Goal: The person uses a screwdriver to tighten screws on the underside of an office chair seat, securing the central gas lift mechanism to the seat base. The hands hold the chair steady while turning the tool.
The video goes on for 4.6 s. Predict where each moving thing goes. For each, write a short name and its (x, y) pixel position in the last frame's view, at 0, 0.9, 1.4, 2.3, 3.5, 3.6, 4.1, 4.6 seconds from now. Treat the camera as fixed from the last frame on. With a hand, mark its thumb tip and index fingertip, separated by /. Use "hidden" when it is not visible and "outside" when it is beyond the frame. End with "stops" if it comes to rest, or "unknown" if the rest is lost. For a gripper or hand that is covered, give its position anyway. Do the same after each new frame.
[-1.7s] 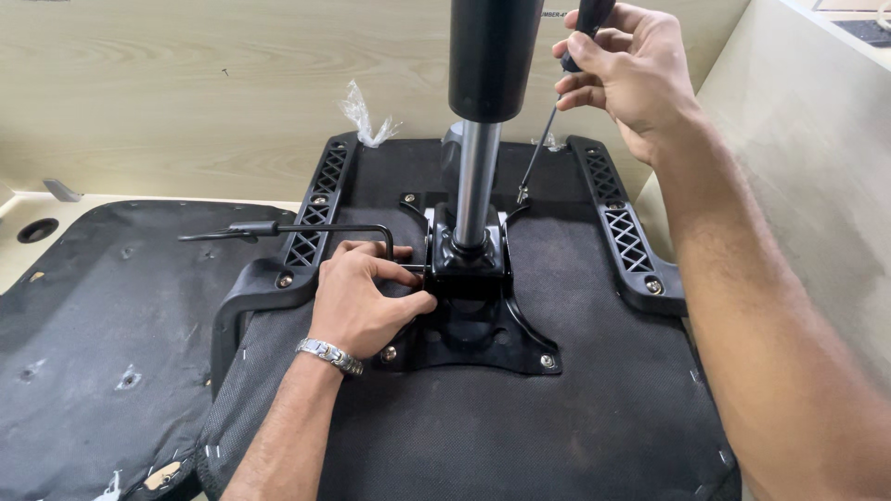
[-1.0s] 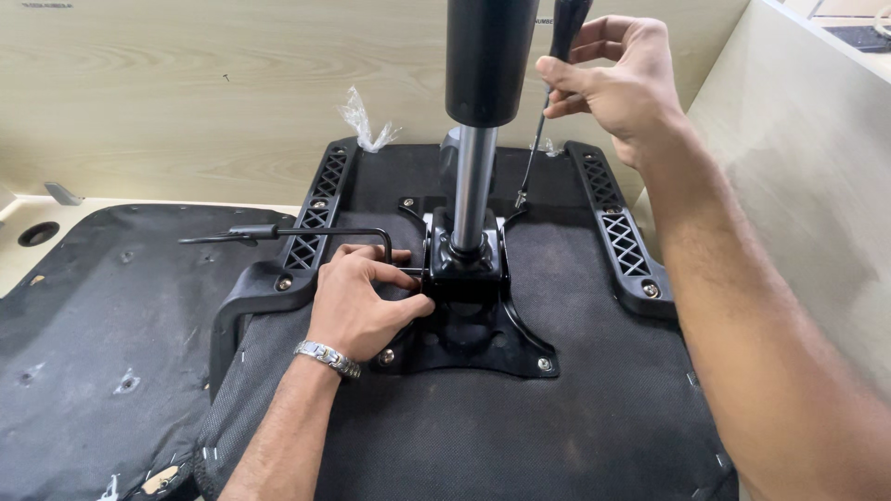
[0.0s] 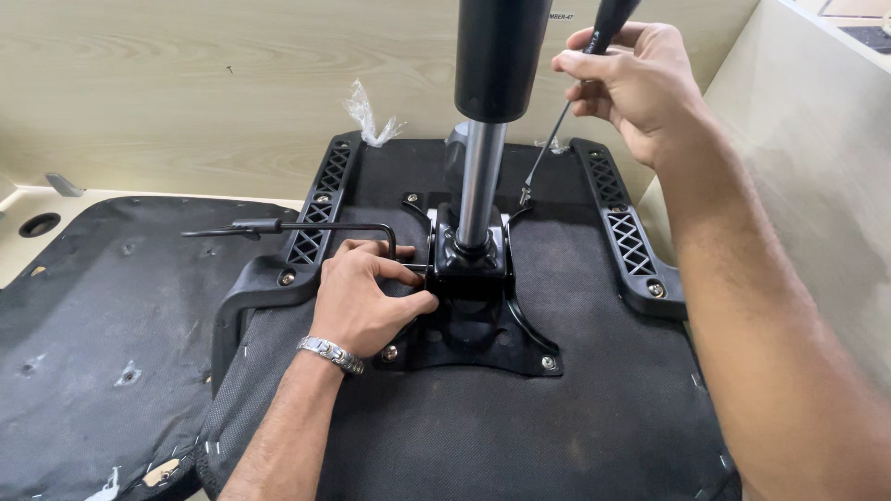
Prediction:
black-handled screwdriver: (588, 58) (571, 58) (585, 51) (560, 67) (581, 64) (584, 60) (584, 69) (578, 67)
right hand: (561, 54)/(569, 44) (555, 48)/(581, 50) (571, 42)/(567, 49) (524, 71)/(561, 65) (546, 62)/(573, 64) (553, 56)/(559, 58) (546, 63)/(577, 56) (541, 62)/(583, 67)

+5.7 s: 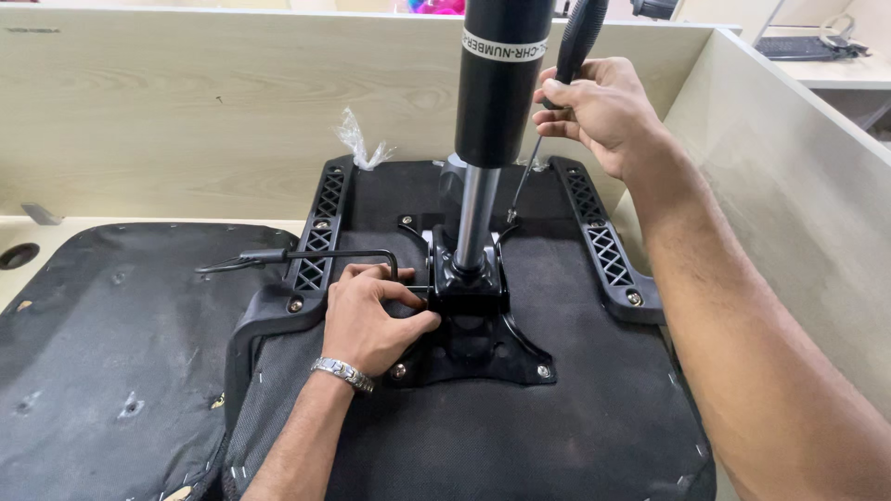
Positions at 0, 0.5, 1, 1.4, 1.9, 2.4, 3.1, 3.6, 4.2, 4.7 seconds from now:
black-handled screwdriver: (560, 84) (553, 92) (563, 90) (556, 96) (539, 91) (539, 88) (547, 93) (552, 92) (563, 92) (563, 97)
left hand: (430, 323)/(420, 308) (430, 323)/(420, 307) (429, 322)/(419, 308) (431, 321)/(421, 308) (432, 321)/(422, 306) (432, 321)/(422, 307) (432, 321)/(422, 310) (432, 322)/(422, 310) (462, 251)/(410, 249) (553, 161)/(532, 161)
right hand: (545, 76)/(541, 85) (537, 101)/(542, 75) (538, 90)/(547, 83) (520, 96)/(533, 96) (526, 88)/(539, 92) (524, 89)/(512, 88) (530, 98)/(540, 90) (533, 91)/(537, 93) (532, 95)/(568, 96) (531, 100)/(554, 98)

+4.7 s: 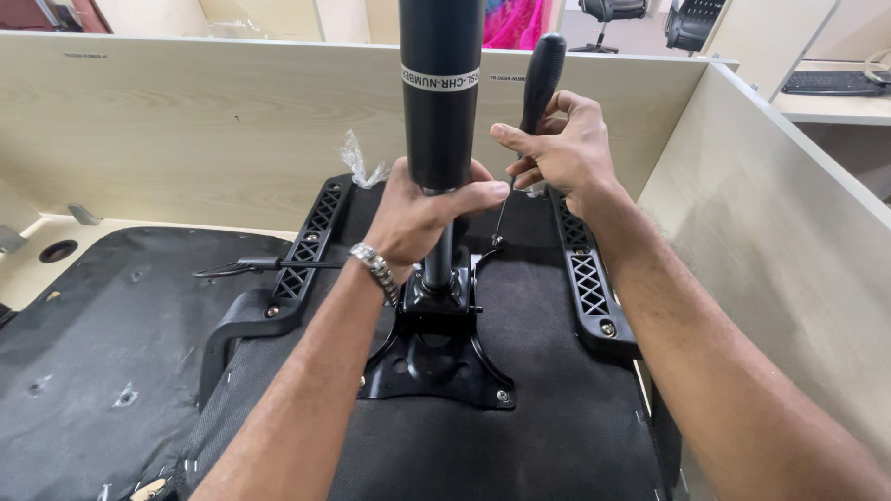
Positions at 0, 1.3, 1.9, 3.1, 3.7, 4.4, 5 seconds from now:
black-handled screwdriver: (529, 125) (535, 119) (552, 118) (545, 122) (531, 126) (544, 130) (542, 125)
left hand: (498, 188)/(484, 187) (459, 168)/(450, 186) (464, 168)/(456, 189) (473, 168)/(464, 193) (474, 176)/(474, 216) stops
right hand: (497, 127)/(522, 126) (515, 123)/(527, 111) (532, 118)/(540, 111) (532, 119)/(532, 113) (512, 127)/(530, 123) (514, 123)/(544, 119) (525, 120)/(543, 115)

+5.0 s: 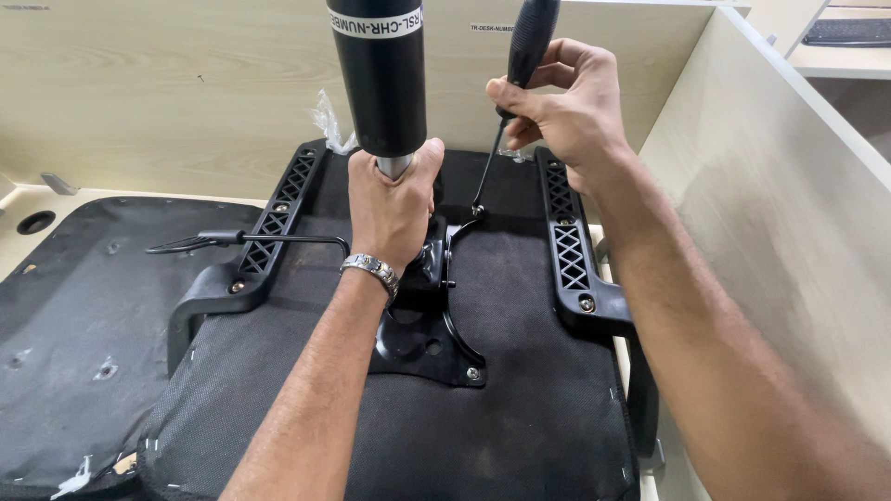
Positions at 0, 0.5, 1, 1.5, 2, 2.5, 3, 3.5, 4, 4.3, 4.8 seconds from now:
black-handled screwdriver: (514, 86) (507, 92) (512, 87) (534, 90) (540, 74) (502, 27) (494, 32) (514, 38) (502, 46) (493, 37) (504, 46)
left hand: (438, 141)/(431, 192) (439, 145)/(431, 195) (438, 145)/(431, 193) (498, 164)/(472, 187) (597, 46)/(544, 20) outside outside/(510, 48) outside/(522, 9) outside/(515, 1) outside outside
right hand: (493, 81)/(515, 75) (485, 91)/(496, 98) (480, 94)/(506, 92) (476, 93)/(512, 102) (506, 97)/(522, 99) (500, 231)/(568, 180) (532, 229)/(582, 199) stops

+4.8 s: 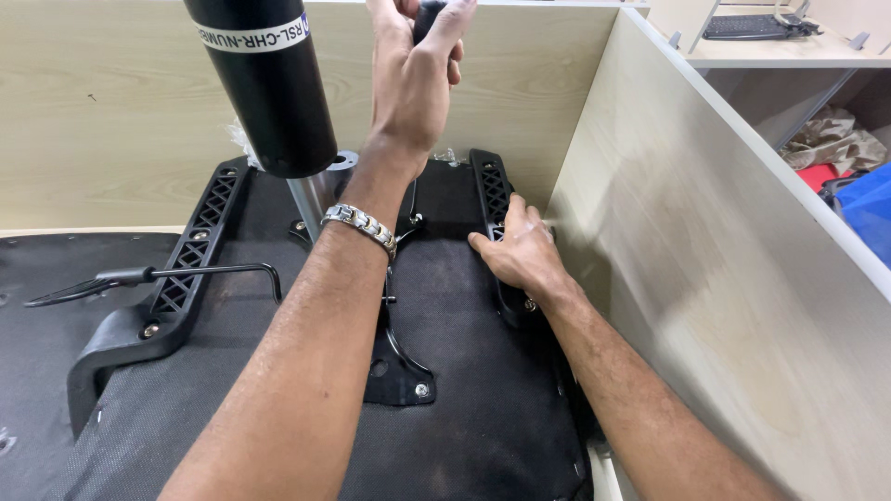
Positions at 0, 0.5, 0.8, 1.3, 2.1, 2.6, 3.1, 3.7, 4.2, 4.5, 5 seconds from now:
black-handled screwdriver: (423, 53) (428, 74) (440, 75) (452, 80) (425, 80) (434, 80) (438, 75) (425, 71) (423, 69) (415, 71) (412, 75)
left hand: outside/(438, 1) outside/(429, 4) outside/(459, 14) outside/(463, 22) outside/(435, 23) outside/(445, 24) outside/(456, 23) outside/(443, 21) outside/(431, 23) outside/(439, 22) outside/(438, 39)

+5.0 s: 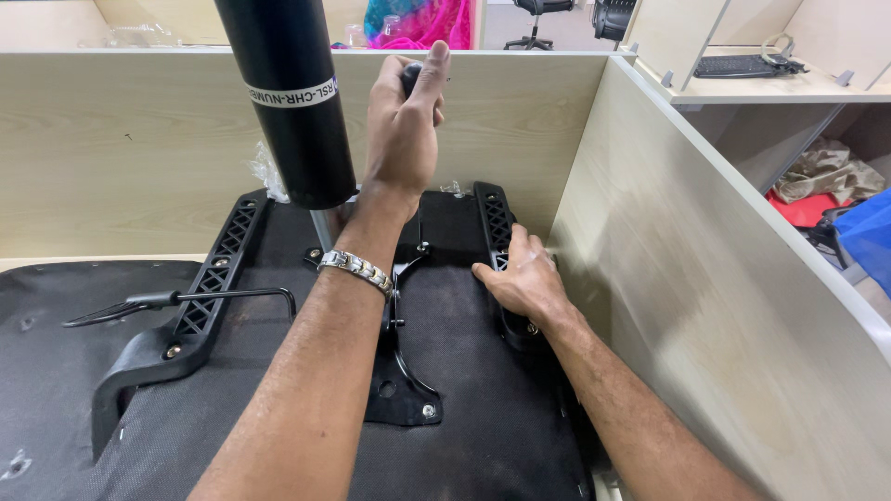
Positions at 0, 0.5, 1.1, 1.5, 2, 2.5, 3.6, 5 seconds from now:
black-handled screwdriver: (416, 118) (434, 132) (440, 136) (443, 136) (445, 131) (448, 131) (429, 123) (446, 136)
left hand: (430, 47)/(439, 87) (408, 39)/(452, 85) (415, 50)/(467, 99) (447, 61)/(455, 92) (445, 54)/(444, 87) (455, 50)/(454, 86) (400, 47)/(435, 69) (419, 47)/(469, 103)

